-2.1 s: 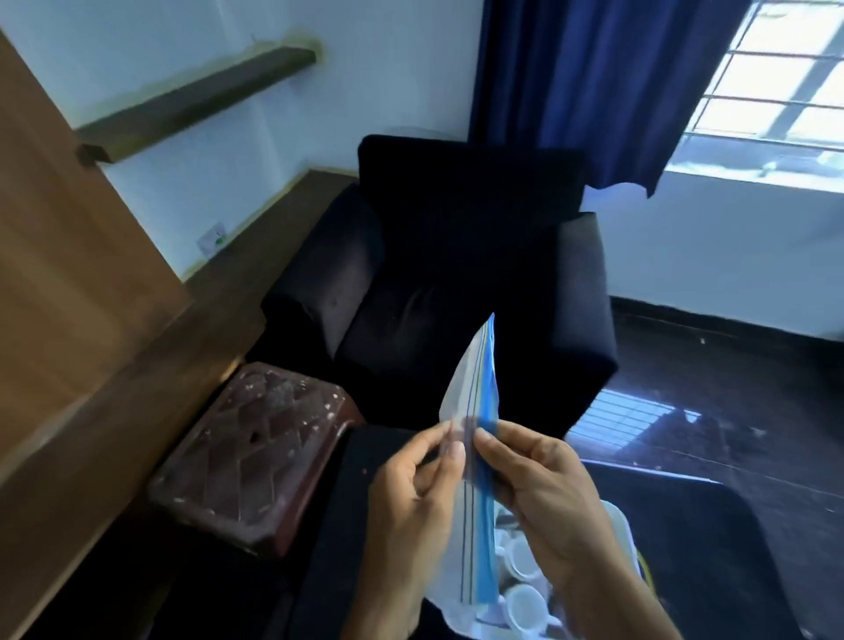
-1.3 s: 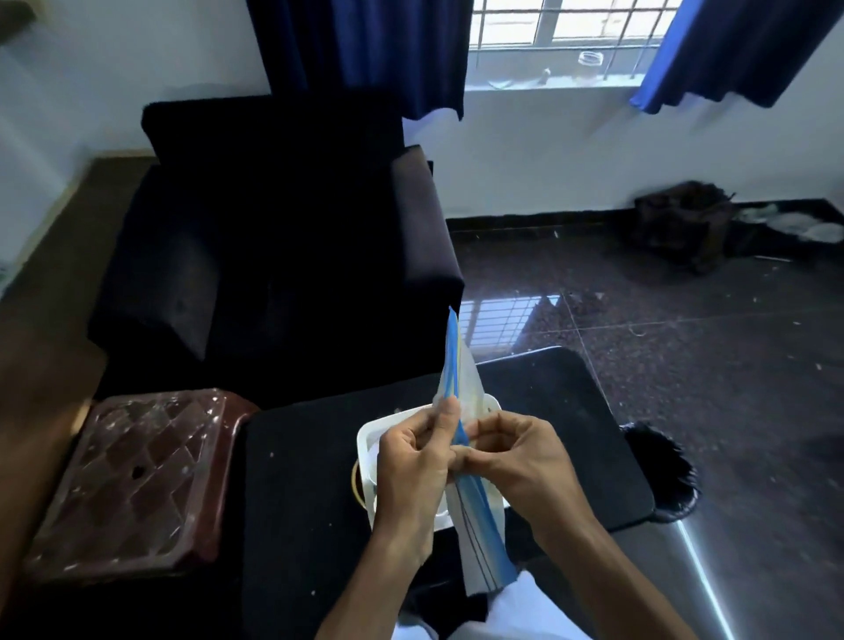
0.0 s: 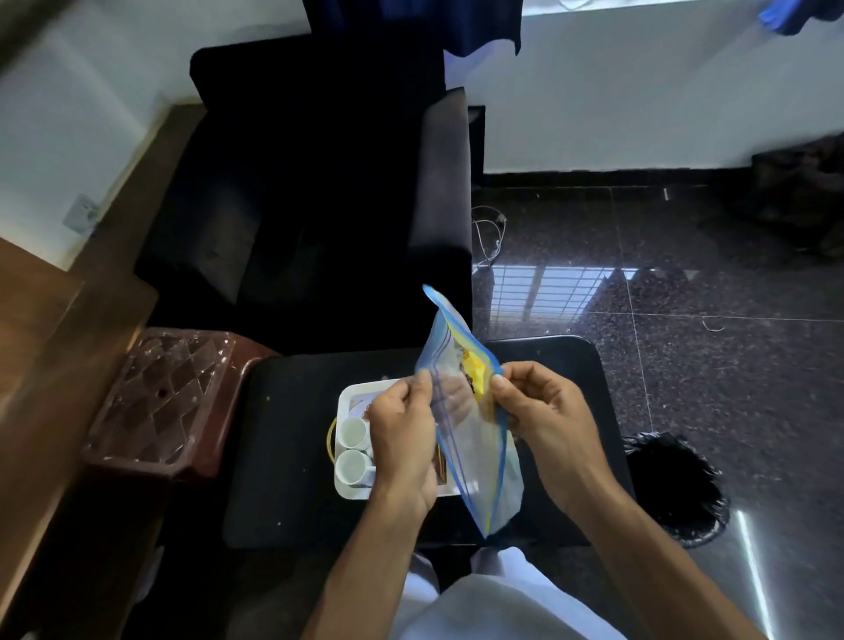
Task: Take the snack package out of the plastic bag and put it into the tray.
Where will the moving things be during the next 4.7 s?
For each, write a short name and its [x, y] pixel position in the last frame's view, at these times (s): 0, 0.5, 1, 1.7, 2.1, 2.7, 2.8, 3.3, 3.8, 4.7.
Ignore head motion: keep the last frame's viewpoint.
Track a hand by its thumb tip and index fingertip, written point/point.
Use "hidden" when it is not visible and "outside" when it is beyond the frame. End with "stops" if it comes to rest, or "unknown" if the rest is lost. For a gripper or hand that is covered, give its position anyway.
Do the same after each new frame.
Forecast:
clear zip bag with blue seal: [471, 422] [457, 404] [448, 408] [462, 457] [435, 491] [397, 487] [396, 479] [462, 458] [515, 479] [473, 492]
brown Haldiram's Mixture snack packet: hidden [435, 379] [464, 393] [441, 449] [426, 472] [452, 456] [508, 427] [561, 408] [567, 429] [568, 453]
green snack packet: hidden hidden hidden [446, 495] [415, 492] [368, 487] [368, 487] [447, 489] [516, 492] [454, 507]
yellow Zoff soya chunks packet: [473, 371] [470, 379] [496, 392] [474, 485] [445, 510] [383, 476] [390, 468] [473, 448] [534, 448] [480, 466]
left hand: [423, 375]/[449, 383] [349, 356]/[376, 363] [397, 363]/[422, 357] [405, 409]/[431, 402] [373, 423]/[402, 417] [347, 441]/[379, 436] [342, 439]/[374, 432] [404, 444]/[420, 427] [452, 474]/[479, 444] [432, 467]/[453, 449]
right hand: [492, 380]/[487, 387] [548, 352]/[545, 357] [508, 370]/[506, 376] [442, 416]/[429, 407] [434, 438]/[439, 450] [502, 459]/[465, 434] [550, 434]/[530, 404] [581, 409]/[569, 398] [595, 455]/[573, 433] [482, 490]/[465, 487]

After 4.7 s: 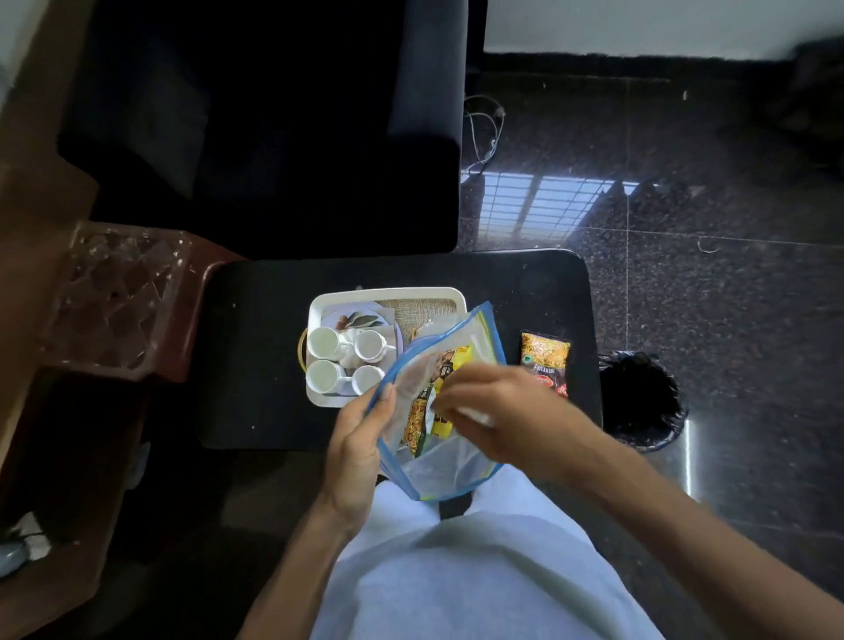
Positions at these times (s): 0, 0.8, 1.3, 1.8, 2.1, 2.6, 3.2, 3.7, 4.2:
clear zip bag with blue seal: [439, 409] [391, 400] [422, 413] [496, 403] [516, 406] [511, 409] [433, 411] [391, 416] [351, 421]
green snack packet: [418, 422] [475, 382] [526, 346] [546, 313] [520, 330] [522, 345] stops
yellow Zoff soya chunks packet: [448, 383] [410, 374] [419, 401] [474, 395] [493, 400] [489, 406] [431, 398] [398, 408] [364, 418]
left hand: [395, 383]/[420, 364] [346, 383]/[377, 371] [380, 380]/[404, 364] [455, 383]/[471, 361] [465, 402]/[487, 377] [463, 400]/[483, 375] [402, 387]/[424, 365] unknown
right hand: [449, 407]/[431, 403] [384, 438]/[357, 426] [563, 350]/[500, 311] [571, 314]/[538, 294] [547, 341]/[514, 327] [536, 378]/[518, 350] [457, 428]/[437, 429] unknown

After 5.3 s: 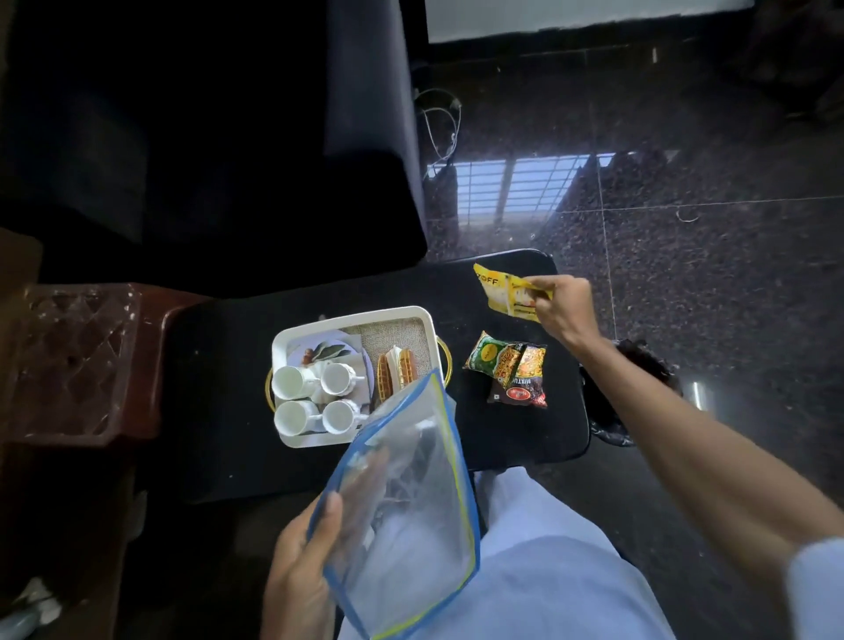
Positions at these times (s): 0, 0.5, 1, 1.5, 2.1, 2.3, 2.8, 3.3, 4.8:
clear zip bag with blue seal: [402, 508] [399, 520] [421, 501] [345, 497] [346, 522] [367, 510] [473, 516] [730, 424] [620, 380]
yellow Zoff soya chunks packet: [512, 293] [499, 330] [505, 339] stops
left hand: [350, 500]/[383, 476] [191, 612]/[215, 602] [360, 500]/[385, 471] [174, 525]/[278, 449] [325, 543]/[320, 457] [356, 518]/[339, 479] [479, 502]/[482, 459] [670, 452]/[637, 423] [608, 391]/[604, 382]
right hand: [533, 296]/[528, 281] [534, 349]/[515, 328] [535, 360]/[512, 321] [420, 438]/[422, 448] [341, 503]/[320, 498] [367, 532]/[376, 499] [450, 595]/[475, 455] [711, 429]/[750, 405] [616, 402]/[628, 392]

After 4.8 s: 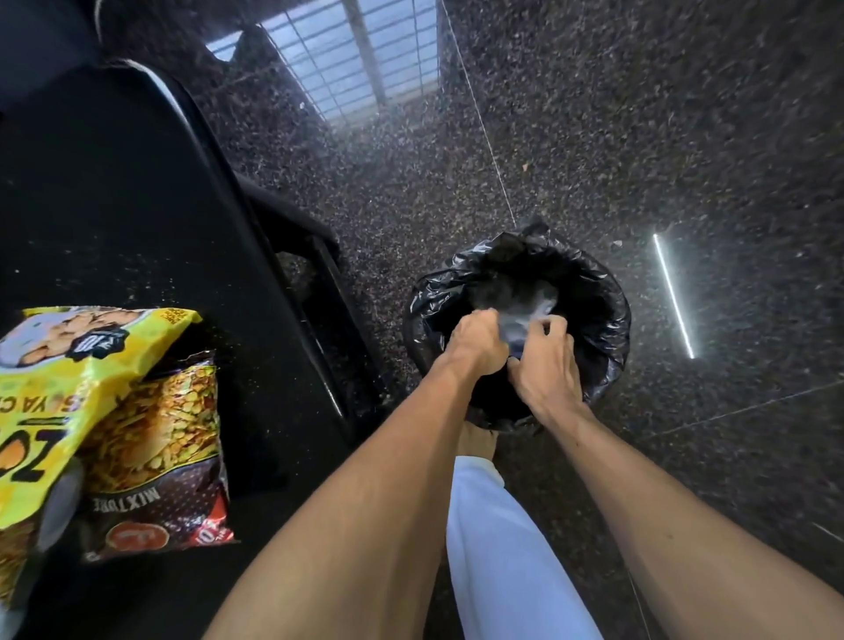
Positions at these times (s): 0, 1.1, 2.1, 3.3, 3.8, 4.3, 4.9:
clear zip bag with blue seal: [517, 310] [453, 357] stops
yellow Zoff soya chunks packet: [66, 389] [12, 400] outside outside outside outside outside
left hand: [494, 344]/[491, 323] outside unknown
right hand: [516, 356]/[534, 328] outside/[57, 426] unknown

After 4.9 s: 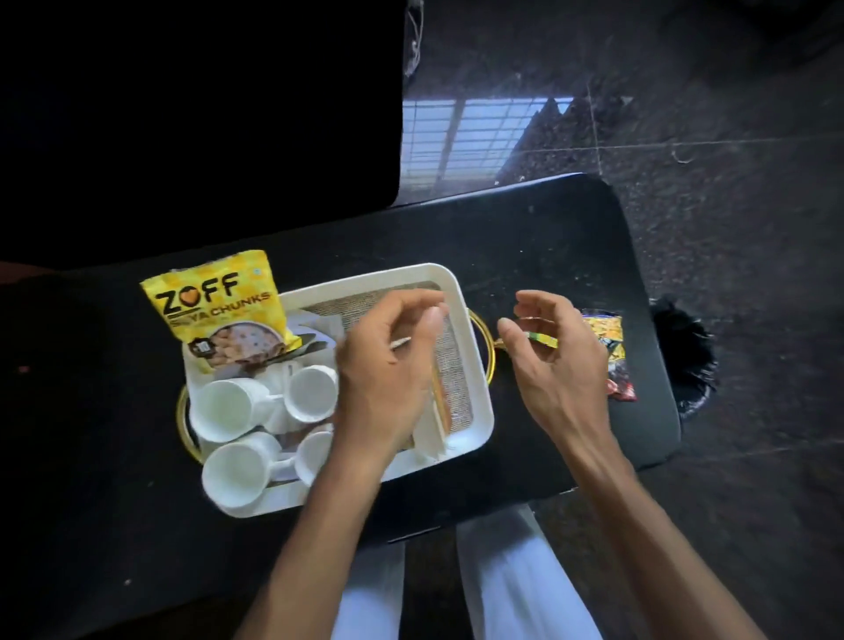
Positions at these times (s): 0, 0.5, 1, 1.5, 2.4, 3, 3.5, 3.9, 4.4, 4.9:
green snack packet: [543, 340] [556, 347] [554, 342] [530, 293] [322, 286] [317, 293] stops
left hand: [433, 309]/[444, 297] [547, 357]/[541, 337] [545, 352]/[541, 339] [528, 323]/[523, 257] [297, 301]/[292, 291] [291, 313]/[280, 296] [284, 309]/[289, 283] [500, 327]/[512, 310] [581, 372]/[569, 346] [582, 370]/[580, 357]
right hand: [504, 317]/[517, 295] [600, 352]/[617, 324] [571, 343]/[587, 320] [561, 309]/[551, 265] [321, 294]/[334, 271] [319, 298]/[340, 273] [391, 291]/[406, 261] [553, 328]/[560, 306] [616, 369]/[635, 337] [610, 360]/[620, 323]

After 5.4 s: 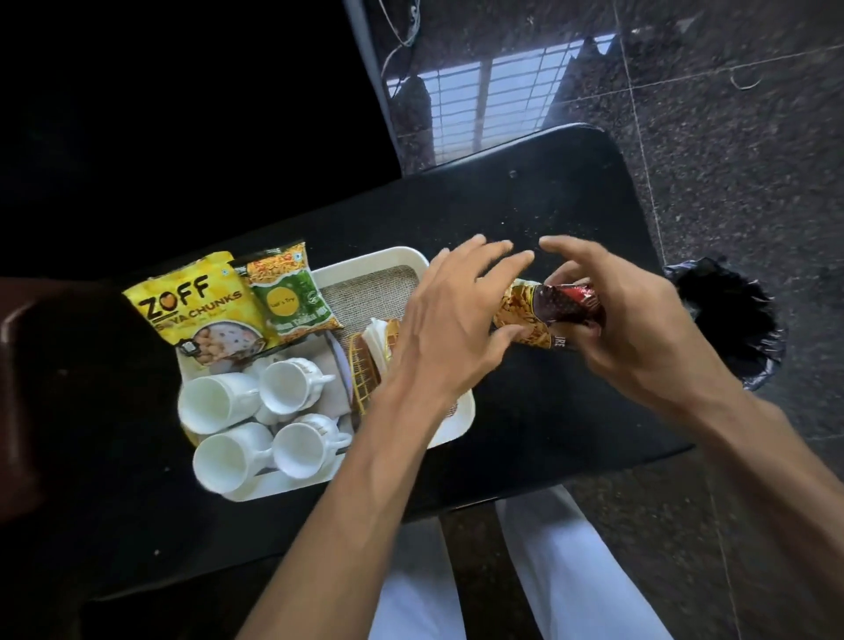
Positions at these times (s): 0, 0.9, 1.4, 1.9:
brown Haldiram's Mixture snack packet: [543, 311] [350, 259] [361, 258] [365, 261]
left hand: [522, 333]/[521, 251] [340, 281]/[320, 261] [340, 280]/[342, 273] [341, 277]/[340, 267]
right hand: [556, 329]/[546, 243] [346, 271]/[366, 234] [357, 264]/[379, 234] [362, 269]/[390, 230]

